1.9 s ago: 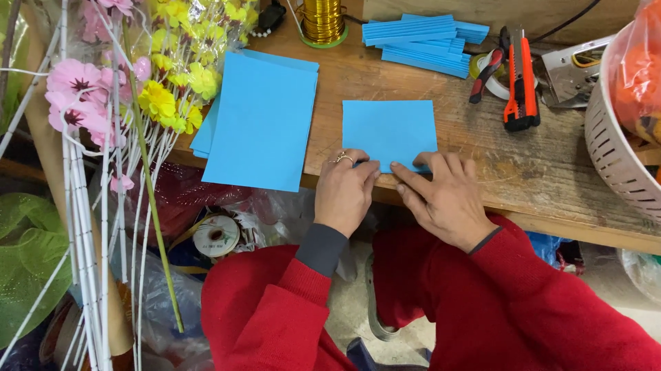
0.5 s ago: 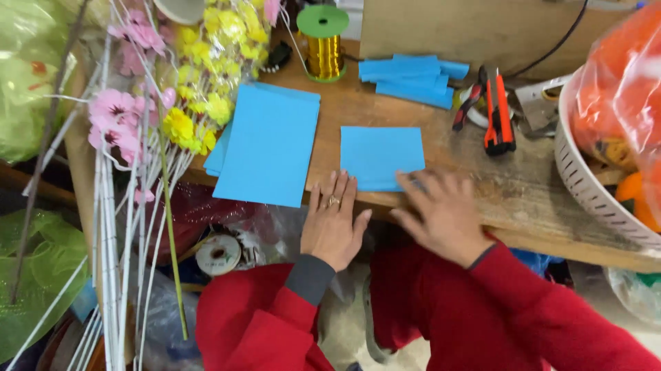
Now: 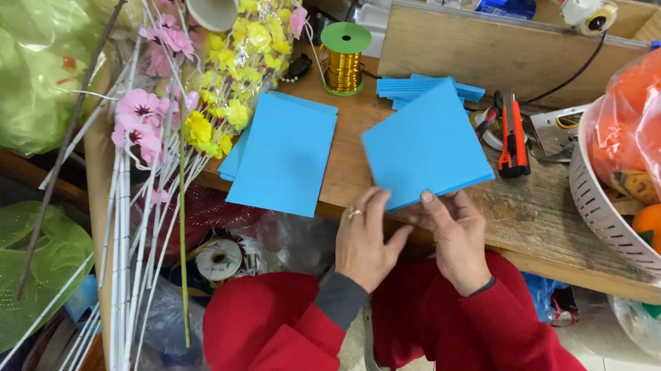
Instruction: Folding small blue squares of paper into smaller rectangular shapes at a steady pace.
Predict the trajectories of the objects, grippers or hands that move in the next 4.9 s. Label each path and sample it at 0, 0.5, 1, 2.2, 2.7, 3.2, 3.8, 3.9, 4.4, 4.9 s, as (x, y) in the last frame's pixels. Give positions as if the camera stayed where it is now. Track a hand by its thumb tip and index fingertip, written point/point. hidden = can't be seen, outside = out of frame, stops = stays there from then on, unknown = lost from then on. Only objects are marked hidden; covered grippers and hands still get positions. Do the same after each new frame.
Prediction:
blue paper sheet: (428, 145) (406, 176) (397, 175) (397, 173) (396, 175) (398, 177) (399, 180) (393, 190) (420, 176) (400, 181)
left hand: (409, 226)/(390, 192) (395, 215)/(398, 207) (387, 205)/(392, 201) (390, 204)/(391, 202) (388, 204)/(389, 200) (424, 236)/(404, 199) (378, 222)/(364, 193) (375, 222)/(363, 207) (403, 216)/(402, 201) (380, 204)/(387, 197)
right hand: (423, 194)/(427, 193) (450, 218)/(452, 199) (425, 205)/(421, 201) (405, 218)/(400, 198) (444, 216)/(437, 203) (444, 217)/(438, 201) (401, 226)/(402, 204) (405, 219)/(408, 205) (425, 203)/(423, 209) (428, 210)/(424, 202)

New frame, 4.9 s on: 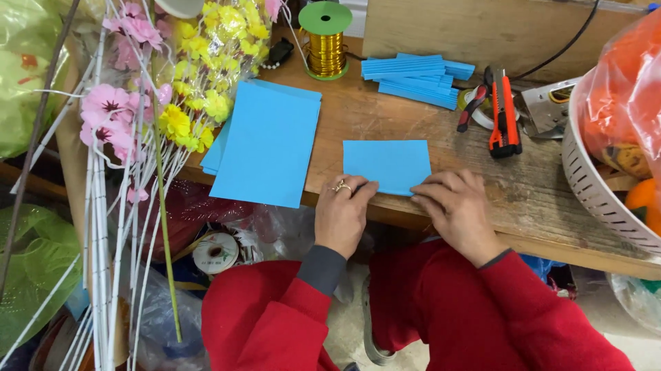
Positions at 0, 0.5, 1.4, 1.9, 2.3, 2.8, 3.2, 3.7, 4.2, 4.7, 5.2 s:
blue paper sheet: (387, 167) (389, 168) (389, 170) (389, 168) (392, 168) (389, 170) (390, 169) (382, 178) (381, 154) (365, 152) (377, 171)
left hand: (368, 192)/(375, 184) (378, 189)/(374, 184) (377, 193)/(373, 193) (377, 192)/(373, 193) (379, 193)/(373, 195) (411, 229)/(396, 190) (362, 214)/(341, 183) (376, 207)/(366, 208) (392, 183)/(388, 170) (365, 184)/(352, 161) (367, 194)/(366, 185)
right hand: (416, 195)/(412, 188) (414, 188)/(414, 183) (412, 193)/(410, 186) (398, 208)/(393, 195) (443, 211)/(436, 196) (442, 212)/(435, 198) (441, 211)/(437, 194) (390, 212)/(387, 195) (402, 200)/(397, 184) (403, 176)/(397, 149) (399, 207)/(395, 179)

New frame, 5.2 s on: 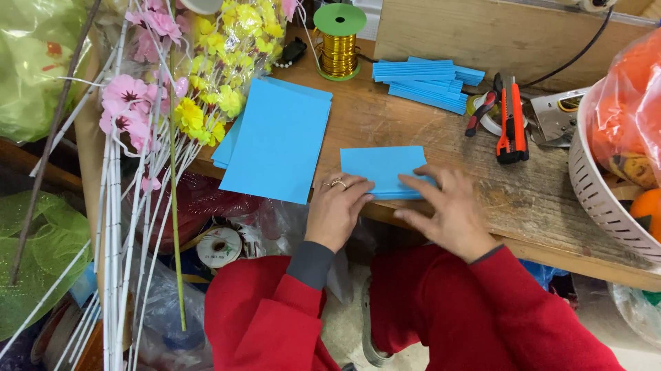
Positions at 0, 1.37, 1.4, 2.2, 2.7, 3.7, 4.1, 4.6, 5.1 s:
blue paper sheet: (384, 172) (389, 173) (389, 173) (387, 171) (389, 170) (391, 174) (392, 174) (395, 173) (397, 163)
left hand: (373, 195)/(372, 186) (378, 192)/(383, 190) (378, 192)/(382, 190) (381, 192)/(380, 191) (378, 191)/(379, 192) (388, 198)/(380, 189) (424, 229)/(398, 188) (377, 213)/(346, 186) (377, 188)/(376, 166)
right hand: (405, 209)/(402, 181) (406, 191)/(404, 186) (405, 190)/(403, 185) (406, 189)/(405, 184) (408, 197)/(396, 188) (437, 213)/(430, 200) (438, 213)/(430, 195) (429, 217)/(428, 200) (450, 212)/(455, 186)

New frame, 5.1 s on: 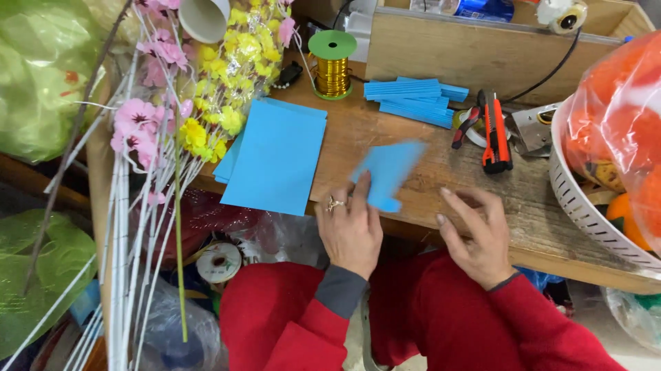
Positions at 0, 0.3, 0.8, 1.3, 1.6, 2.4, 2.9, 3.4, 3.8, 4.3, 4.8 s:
blue paper sheet: (386, 174) (379, 184) (389, 187) (389, 190) (389, 190) (389, 192) (390, 192) (387, 191) (389, 190) (374, 164) (383, 190)
left hand: (368, 198)/(366, 177) (377, 203)/(385, 180) (375, 207)/(379, 198) (373, 205)/(373, 199) (373, 206)/(373, 201) (374, 209)/(375, 204) (388, 215)/(381, 200) (390, 238)/(375, 202) (370, 225)/(351, 215) (364, 189)/(368, 171) (385, 209)/(390, 198)
right hand: (438, 220)/(441, 194) (410, 216)/(403, 203) (421, 205)/(418, 198) (418, 200)/(415, 195) (418, 203)/(415, 196) (392, 222)/(387, 205) (428, 225)/(423, 205) (426, 223)/(421, 204) (426, 224)/(422, 207) (437, 219)/(445, 189) (417, 210)/(413, 203)

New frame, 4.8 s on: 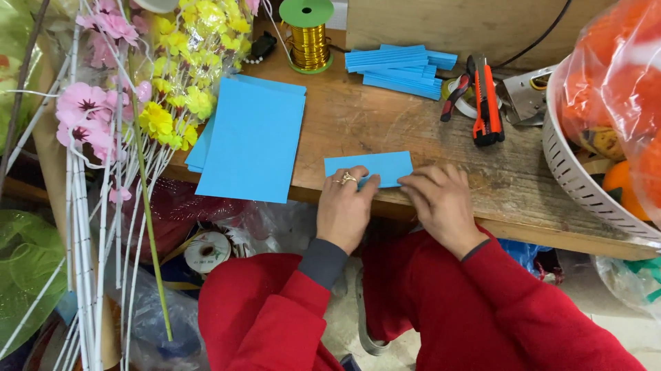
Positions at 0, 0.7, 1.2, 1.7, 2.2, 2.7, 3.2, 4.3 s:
left hand: (373, 189)/(377, 178) (365, 184)/(367, 180) (365, 184)/(367, 182) (364, 185)/(367, 183) (364, 185)/(366, 183) (426, 218)/(401, 180) (354, 209)/(343, 177) (353, 179)/(353, 158)
right hand: (406, 189)/(401, 182) (404, 176)/(402, 173) (404, 180)/(402, 175) (388, 194)/(380, 180) (398, 199)/(392, 184) (417, 200)/(405, 182) (427, 200)/(417, 181) (395, 199)/(400, 168)

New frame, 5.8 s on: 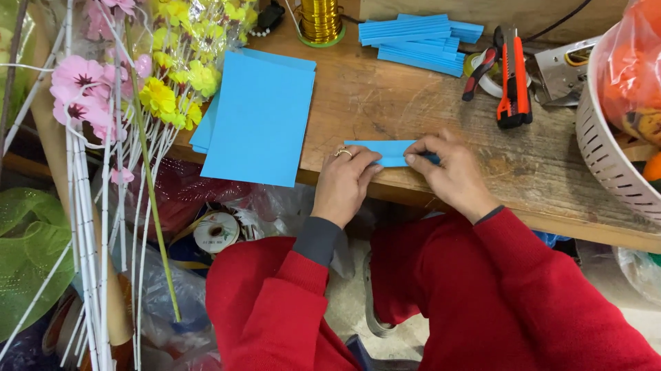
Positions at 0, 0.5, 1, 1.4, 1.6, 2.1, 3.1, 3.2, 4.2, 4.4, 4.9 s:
blue paper sheet: (391, 154) (392, 154) (391, 154) (389, 153) (393, 153) (392, 153) (374, 168) (353, 178) (403, 156) (402, 159) (395, 157)
left hand: (381, 165)/(381, 161) (380, 165)/(381, 162) (379, 165)/(380, 165) (378, 165)/(379, 164) (377, 165)/(378, 164) (432, 188)/(411, 161) (374, 185)/(374, 198) (365, 179)/(373, 200) (375, 169)/(391, 154) (386, 174)/(390, 157) (383, 167)/(386, 162)
right hand: (408, 159)/(408, 152) (410, 162)/(409, 155) (409, 162)/(406, 157) (392, 180)/(386, 163) (409, 180)/(403, 165) (439, 186)/(433, 168) (415, 203)/(410, 188) (397, 212)/(395, 199) (421, 173)/(409, 158) (418, 174)/(406, 164) (408, 162)/(405, 154)

